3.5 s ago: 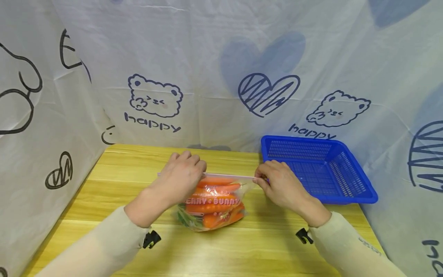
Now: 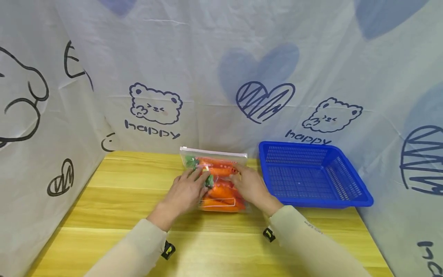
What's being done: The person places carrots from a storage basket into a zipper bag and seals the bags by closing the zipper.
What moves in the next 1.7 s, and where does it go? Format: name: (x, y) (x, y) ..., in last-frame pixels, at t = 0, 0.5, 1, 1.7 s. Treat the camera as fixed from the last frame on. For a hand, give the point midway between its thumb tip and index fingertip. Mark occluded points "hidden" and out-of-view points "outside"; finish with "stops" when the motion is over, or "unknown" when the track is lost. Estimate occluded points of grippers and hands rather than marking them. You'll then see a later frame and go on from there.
left hand: (207, 178) (200, 183) (180, 186) unknown
right hand: (229, 168) (215, 183) (244, 187) unknown

